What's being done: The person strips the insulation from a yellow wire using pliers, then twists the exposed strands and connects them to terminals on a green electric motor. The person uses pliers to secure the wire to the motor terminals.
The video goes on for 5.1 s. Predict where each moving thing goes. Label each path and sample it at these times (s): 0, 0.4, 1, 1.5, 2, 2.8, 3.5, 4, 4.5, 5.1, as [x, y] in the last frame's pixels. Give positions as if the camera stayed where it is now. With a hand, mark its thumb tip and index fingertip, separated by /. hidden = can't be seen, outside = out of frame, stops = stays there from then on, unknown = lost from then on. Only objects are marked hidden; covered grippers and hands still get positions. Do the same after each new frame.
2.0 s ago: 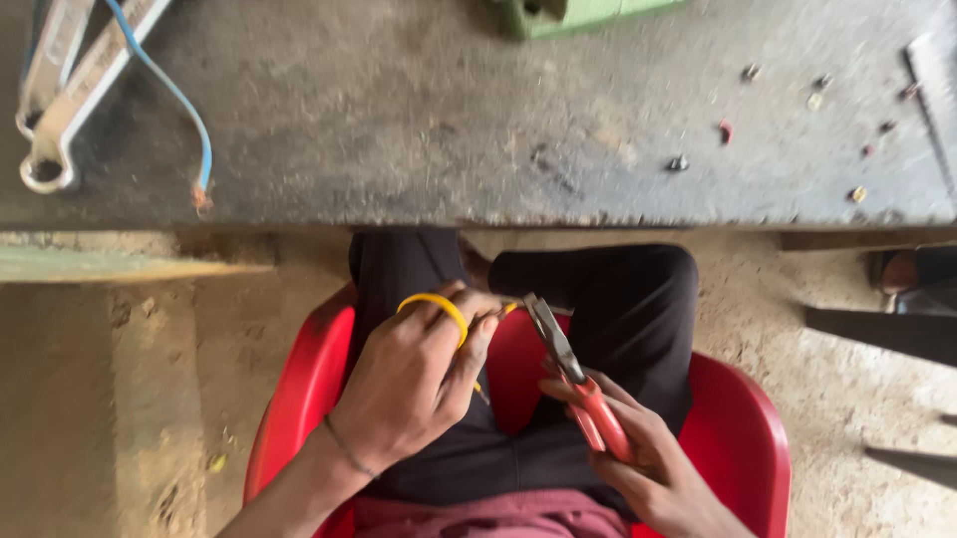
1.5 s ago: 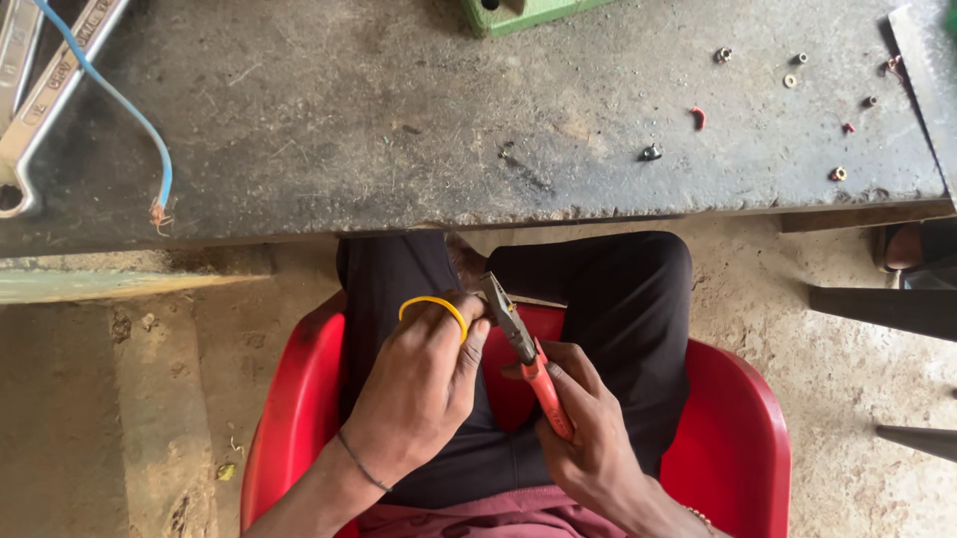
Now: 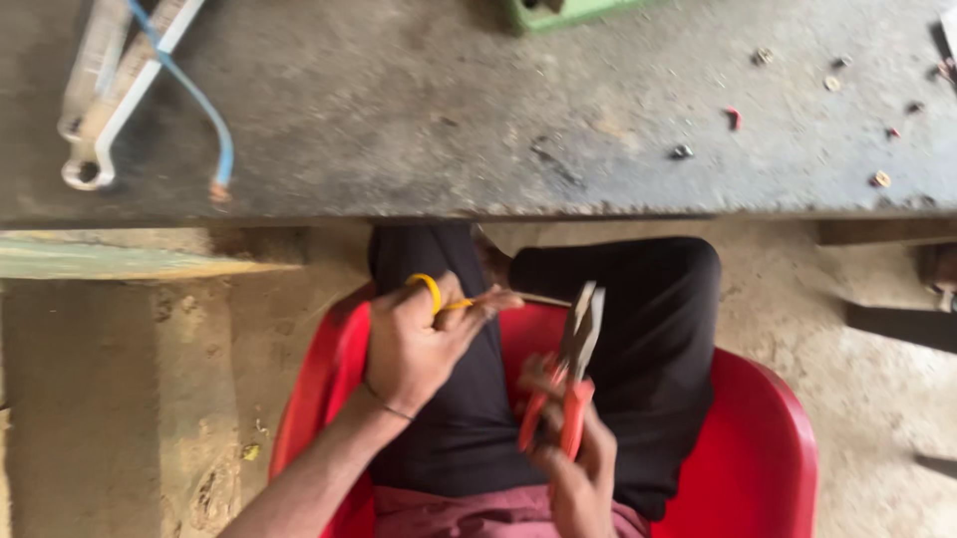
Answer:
short yellow wire: [428, 282] [432, 279] [431, 304] [443, 320] [441, 314] [459, 334] [436, 341] [443, 354] [438, 336] [446, 356]
red-handled pliers: [571, 377] [819, 231] [842, 102] stops
left hand: [496, 293]/[444, 324] [476, 290]/[481, 295] [507, 317]/[502, 301] [525, 344]/[514, 326] [511, 326]/[512, 318] [531, 352]/[532, 356] [525, 359]/[511, 342] [538, 367]/[523, 347] [522, 344]/[509, 331] [545, 375]/[539, 354]
right hand: [541, 453]/[544, 375] [774, 315]/[812, 258] [814, 215]/[836, 191] [570, 320]/[561, 315] [530, 343]/[532, 337] [544, 341]/[569, 338] [574, 361]/[550, 347] [568, 355]/[571, 341] [553, 359]/[582, 326] [569, 367]/[555, 372]

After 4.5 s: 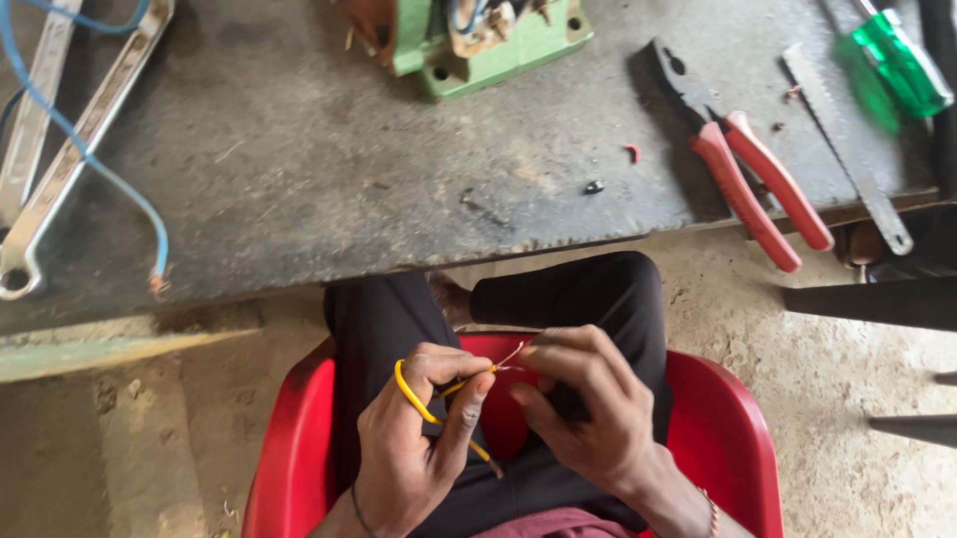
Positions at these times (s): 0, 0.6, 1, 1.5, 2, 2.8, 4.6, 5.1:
short yellow wire: [402, 383] [413, 401] [400, 388] [396, 385] [430, 360] [418, 364] hidden hidden
left hand: [484, 377]/[470, 367] [509, 404]/[498, 385] [494, 393]/[481, 375] [495, 392]/[481, 379] [482, 384]/[493, 397] [485, 387]/[476, 377] unknown
right hand: [516, 387]/[536, 351] [532, 392]/[520, 398] [522, 420]/[538, 371] [527, 422]/[511, 416] [523, 414]/[522, 386] [550, 404]/[556, 354] [503, 409]/[476, 366] [475, 390]/[464, 385]

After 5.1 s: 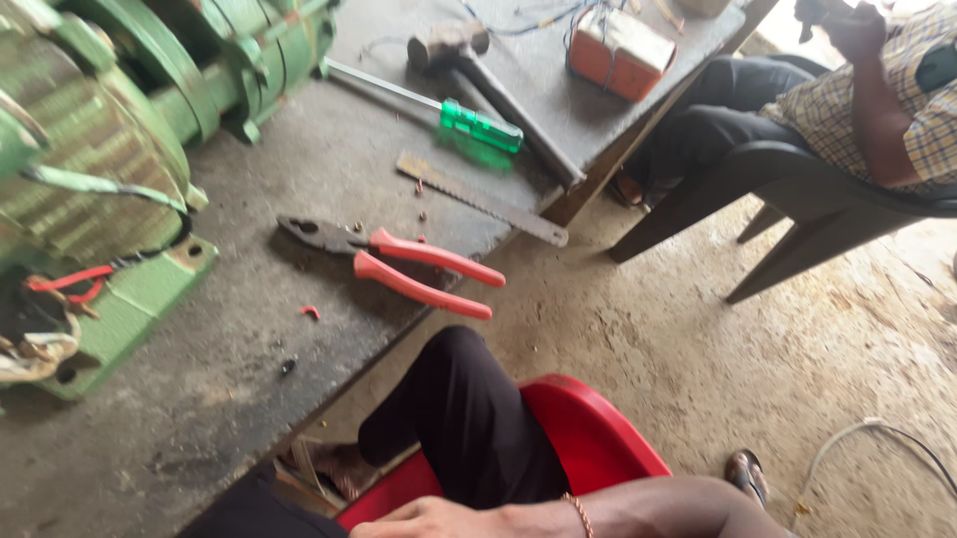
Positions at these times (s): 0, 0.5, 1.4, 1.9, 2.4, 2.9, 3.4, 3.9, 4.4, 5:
right hand: outside outside [128, 346]/[131, 309] [116, 333]/[79, 301] [96, 330]/[83, 302] [113, 323]/[96, 299] [100, 324]/[103, 300] [106, 309]/[85, 287] [80, 289]/[50, 305] [71, 284]/[65, 304]

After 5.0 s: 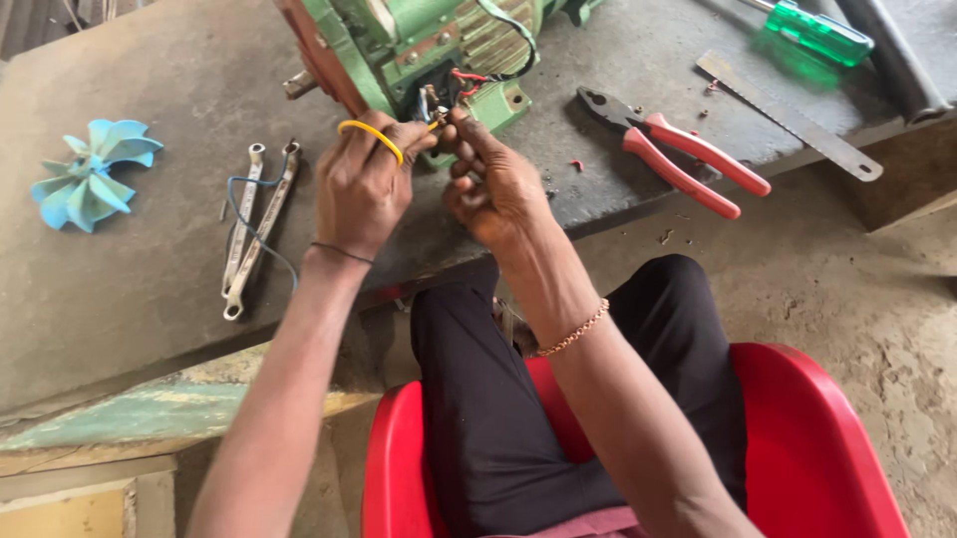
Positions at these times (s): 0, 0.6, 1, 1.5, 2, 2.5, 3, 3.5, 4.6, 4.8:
short yellow wire: [369, 129] [385, 100] [377, 96] [379, 96] [382, 91] [382, 105] [378, 103] [380, 106] [376, 153] [375, 150]
left hand: [433, 130]/[429, 122] [424, 126]/[424, 108] [425, 125]/[416, 107] [431, 124]/[412, 101] [433, 119]/[415, 102] [431, 128]/[415, 110] [431, 126]/[416, 116] [429, 128]/[417, 118] [433, 143]/[422, 133] [432, 143]/[421, 132]
right hand: [455, 92]/[446, 107] [465, 131]/[447, 141] [464, 149]/[465, 137] [445, 144]/[453, 128] [450, 139]/[453, 123] [464, 130]/[461, 153] [446, 150]/[454, 129] [453, 142]/[456, 131] [481, 135]/[471, 136] [468, 146]/[480, 115]

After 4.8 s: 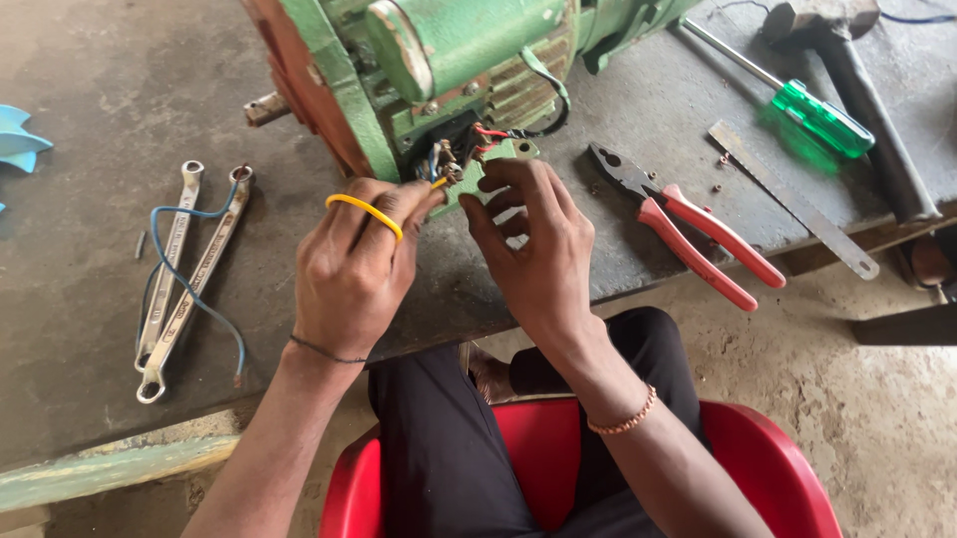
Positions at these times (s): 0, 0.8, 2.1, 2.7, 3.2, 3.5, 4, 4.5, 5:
short yellow wire: [362, 205] [378, 161] [388, 108] [387, 119] [390, 121] [387, 128] [385, 133] [381, 160] [384, 193]
red-handled pliers: [659, 202] [662, 206] [515, 264] [516, 279] [536, 303] [519, 275] [522, 286] [530, 268] [554, 245]
left hand: [432, 201]/[422, 190] [442, 191]/[416, 191] [427, 161]/[393, 163] [432, 161]/[391, 174] [435, 163]/[392, 180] [436, 164]/[388, 188] [439, 164]/[393, 188] [439, 177]/[405, 210] [439, 189]/[433, 207]
right hand: [471, 203]/[489, 171] [672, 282]/[682, 226] [534, 334]/[533, 265] [543, 350]/[515, 313] [546, 381]/[538, 310] [525, 350]/[525, 283] [537, 367]/[499, 292] [555, 338]/[538, 263] [582, 303]/[559, 245]

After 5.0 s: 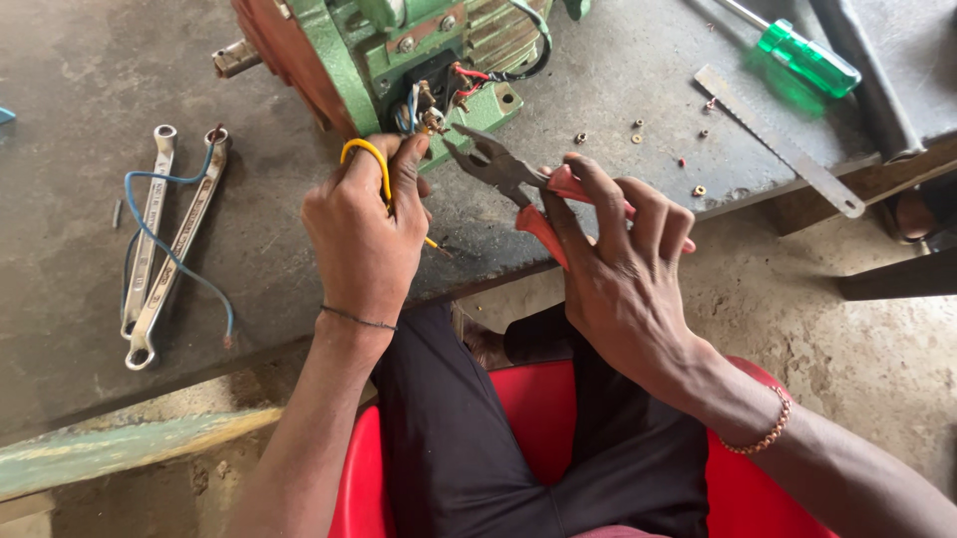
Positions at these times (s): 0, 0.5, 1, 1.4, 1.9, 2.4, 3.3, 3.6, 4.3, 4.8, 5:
red-handled pliers: [541, 196] [546, 184] [548, 173] [549, 175] [548, 188] [557, 195] [553, 183] [551, 182] [530, 238] [519, 234] [526, 225]
left hand: [422, 139]/[417, 160] [423, 143]/[421, 159] [420, 146]/[417, 157] [423, 144]/[420, 156] [419, 143]/[414, 156] [421, 146]/[417, 156] [423, 143]/[418, 158] [421, 146]/[419, 159] [423, 147]/[412, 150] stops
right hand: [572, 255]/[547, 195] [582, 225]/[551, 175] [581, 208]/[559, 167] [587, 210]/[564, 170] [632, 255]/[600, 246] [598, 246]/[568, 191] [602, 225]/[564, 177] [608, 225]/[567, 171] [584, 319]/[527, 264] [564, 317]/[512, 280] [555, 312]/[516, 255]

